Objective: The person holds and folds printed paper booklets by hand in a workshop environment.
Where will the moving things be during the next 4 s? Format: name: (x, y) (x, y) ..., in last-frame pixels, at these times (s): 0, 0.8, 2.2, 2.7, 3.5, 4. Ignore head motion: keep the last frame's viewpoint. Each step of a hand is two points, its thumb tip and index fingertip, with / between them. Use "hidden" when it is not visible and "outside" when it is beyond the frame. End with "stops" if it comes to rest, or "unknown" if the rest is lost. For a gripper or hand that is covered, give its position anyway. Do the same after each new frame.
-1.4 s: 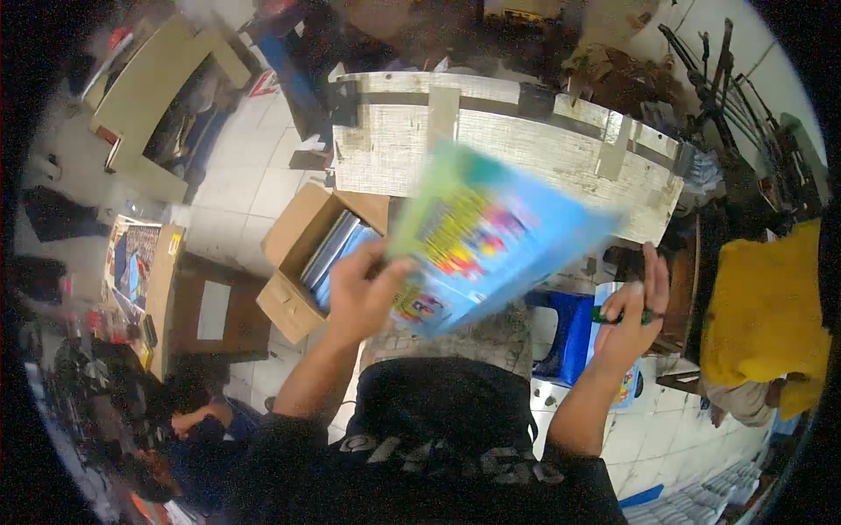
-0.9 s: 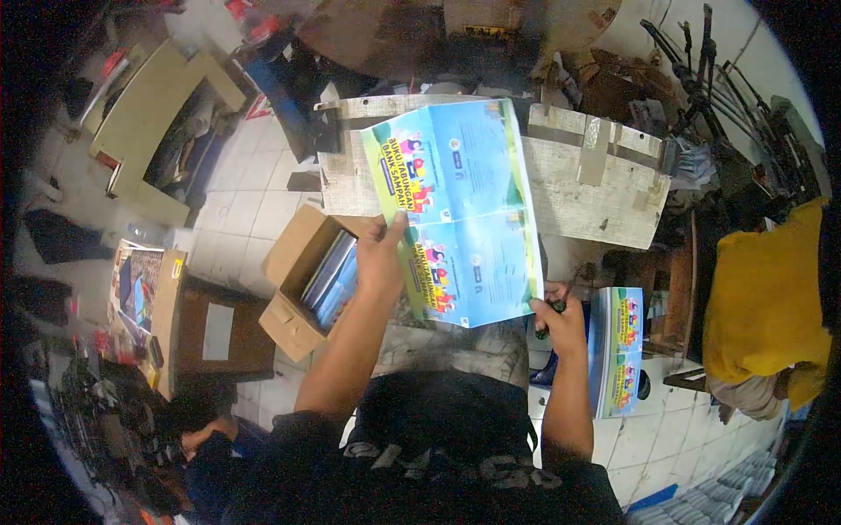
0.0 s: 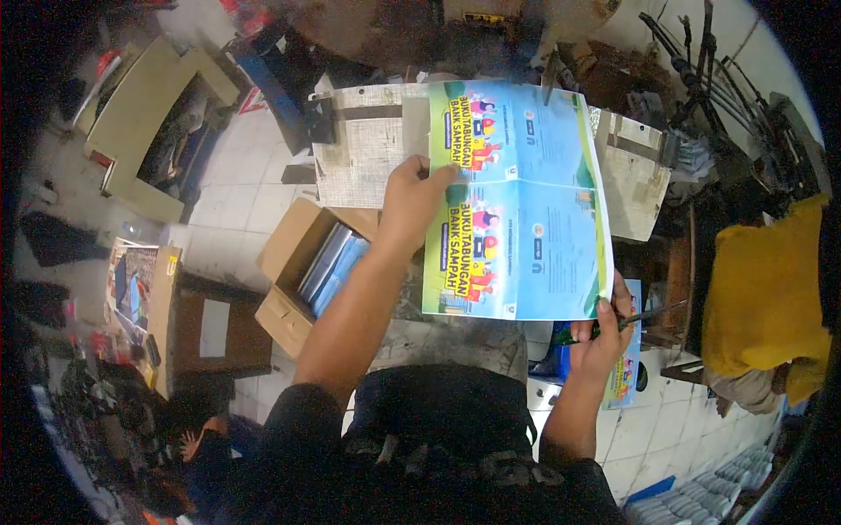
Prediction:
colorful printed booklet: (518, 190) (516, 174) (445, 331) (352, 331) (458, 319) (437, 285)
green-handled screwdriver: (611, 325) (616, 291) (573, 329) (526, 377) (518, 350) (563, 278)
left hand: (452, 171)/(446, 177) (448, 144)/(443, 146) (374, 294)/(377, 289) (297, 339)/(285, 347) (413, 302)/(406, 282) (390, 314)/(382, 307)
right hand: (600, 299)/(607, 270) (599, 265)/(604, 244) (533, 342)/(540, 319) (465, 363)/(460, 357) (515, 311)/(517, 311) (522, 273)/(532, 249)

